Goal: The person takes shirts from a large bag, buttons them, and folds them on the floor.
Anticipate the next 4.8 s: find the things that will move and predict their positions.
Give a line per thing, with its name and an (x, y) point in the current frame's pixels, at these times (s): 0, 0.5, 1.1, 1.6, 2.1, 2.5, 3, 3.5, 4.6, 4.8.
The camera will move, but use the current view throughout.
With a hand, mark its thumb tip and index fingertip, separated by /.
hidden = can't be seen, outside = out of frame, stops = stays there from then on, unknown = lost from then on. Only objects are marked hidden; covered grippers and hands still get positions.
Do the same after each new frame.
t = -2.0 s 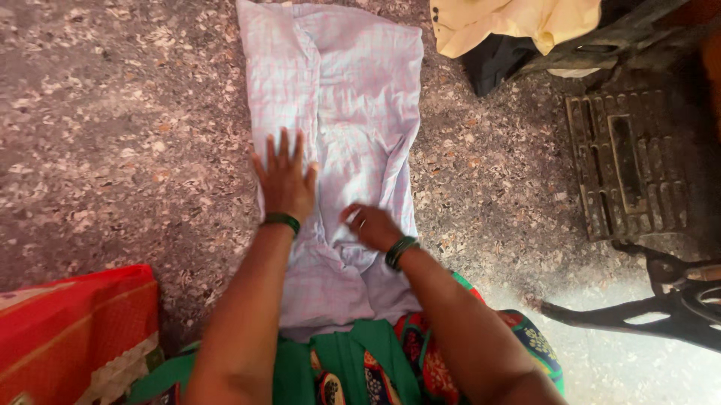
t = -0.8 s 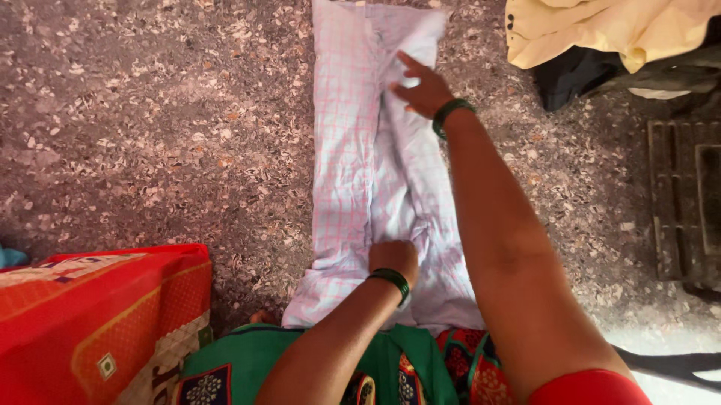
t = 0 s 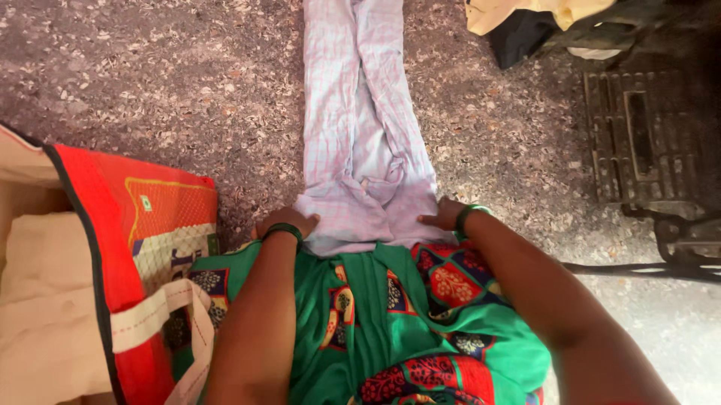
left hand: (317, 220)/(290, 213) (315, 211)/(283, 182) (365, 243)/(360, 224) (289, 167)/(305, 161) (312, 172)/(330, 168) (309, 173)/(326, 161) (317, 175)/(340, 158) (327, 179)/(344, 161) (362, 243)/(360, 216) (351, 238)/(335, 209)
right hand: (420, 220)/(442, 203) (435, 195)/(452, 179) (396, 239)/(390, 214) (368, 226)/(368, 208) (418, 168)/(415, 169) (377, 213)/(369, 203) (415, 188)/(412, 190) (402, 194)/(421, 174) (355, 226)/(362, 202) (377, 201)/(380, 197)

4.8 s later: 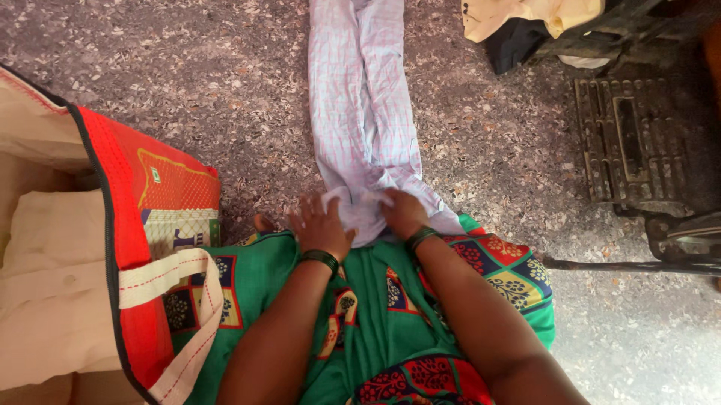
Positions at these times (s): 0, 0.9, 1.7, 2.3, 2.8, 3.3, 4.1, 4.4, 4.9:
left hand: (356, 237)/(342, 209) (353, 259)/(330, 208) (341, 188)/(321, 160) (323, 241)/(336, 235) (334, 220)/(352, 208) (342, 189)/(338, 184) (338, 218)/(345, 197) (334, 245)/(358, 222) (342, 201)/(349, 190)
right hand: (383, 204)/(386, 200) (428, 200)/(441, 183) (427, 177)/(442, 160) (416, 249)/(408, 189) (440, 246)/(410, 212) (430, 189)/(424, 169) (414, 208)/(410, 177) (437, 231)/(407, 211) (418, 188)/(424, 176)

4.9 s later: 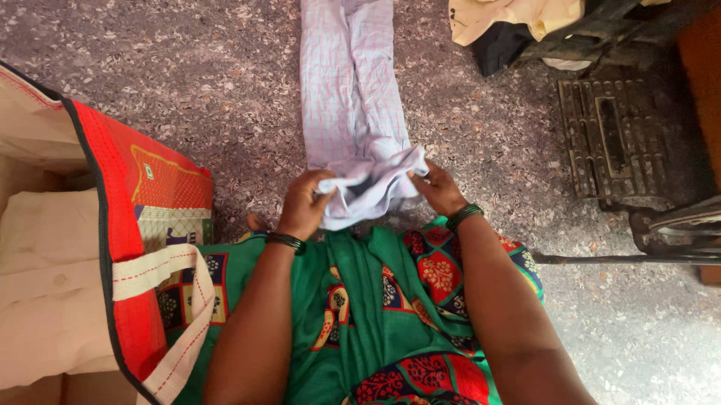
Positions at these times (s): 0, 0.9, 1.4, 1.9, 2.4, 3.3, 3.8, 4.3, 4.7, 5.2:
light blue and pink checked shirt: (354, 115) (353, 141) (353, 154) (355, 119) (351, 131) (351, 160) (355, 162) (360, 144) (370, 161) (379, 77)
left hand: (332, 198)/(339, 187) (347, 209)/(354, 219) (343, 172)/(352, 178) (290, 63)/(289, 68) (322, 149)/(290, 132) (355, 194)/(343, 165) (330, 165)/(298, 161) (321, 140)/(324, 141) (321, 128)/(325, 143) (327, 113)/(328, 119)
right hand: (408, 184)/(413, 173) (378, 234)/(368, 212) (389, 198)/(375, 191) (409, 65)/(402, 74) (385, 145)/(405, 131) (378, 171)/(378, 161) (380, 163)/(398, 166) (401, 139)/(395, 132) (423, 132)/(412, 139) (429, 114)/(429, 106)

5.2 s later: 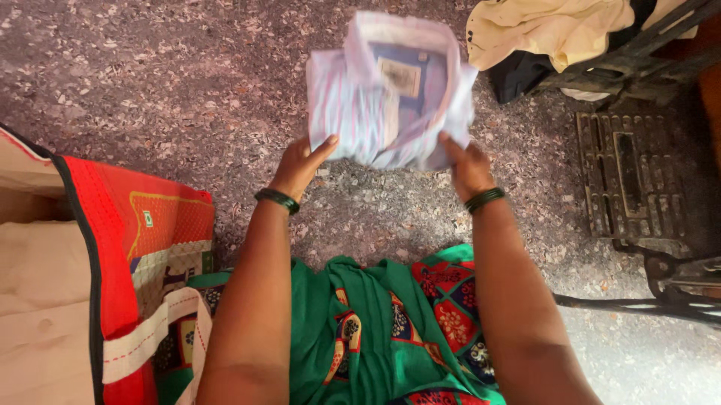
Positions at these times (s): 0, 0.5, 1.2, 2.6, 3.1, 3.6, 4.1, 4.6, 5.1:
light blue and pink checked shirt: (390, 104) (371, 184) (368, 202) stops
left hand: (334, 144)/(333, 145) (329, 194)/(323, 192) (329, 196)/(315, 180) (364, 209)/(366, 189) (366, 209)/(370, 193) (359, 199)/(353, 195) (360, 203)/(357, 193) (361, 208)/(354, 205) (362, 208)/(361, 204)
right hand: (442, 144)/(441, 134) (418, 191)/(415, 187) (424, 191)/(430, 195) (406, 189)/(414, 174) (385, 212)/(387, 195) (392, 193)/(384, 189) (378, 199)/(376, 184) (364, 219)/(378, 210) (376, 209)/(382, 207)

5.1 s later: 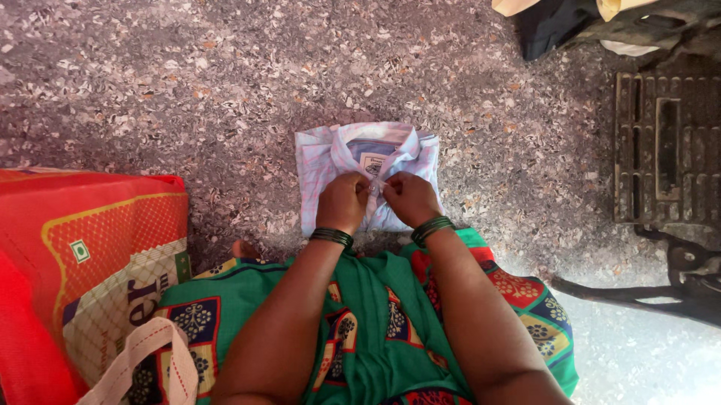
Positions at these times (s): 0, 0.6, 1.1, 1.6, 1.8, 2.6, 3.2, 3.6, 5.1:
right hand: (383, 189)/(390, 185) (386, 191)/(388, 187) (380, 196)/(390, 193) (381, 193)/(381, 190) (383, 188)/(378, 188) (376, 196)/(382, 193) (373, 195)/(379, 193) (373, 195)/(379, 190) (393, 178)/(397, 178)

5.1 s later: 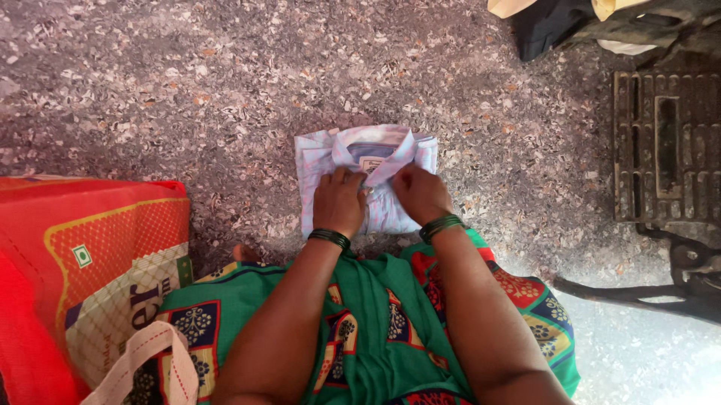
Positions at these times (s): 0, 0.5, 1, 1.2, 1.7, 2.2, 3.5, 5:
light blue and pink checked shirt: (367, 182) (373, 181) (372, 189) (379, 190) (439, 305) outside outside (99, 357)
left hand: (363, 194)/(364, 175) (338, 175)/(296, 150) (344, 178)/(314, 168) (343, 184)/(328, 167) (376, 352)/(316, 292) outside outside outside
right hand: (395, 179)/(400, 179) (414, 172)/(446, 144) (405, 183)/(428, 169) (414, 194)/(421, 167) (474, 307)/(501, 247) outside/(496, 394) (82, 370)/(102, 309) outside

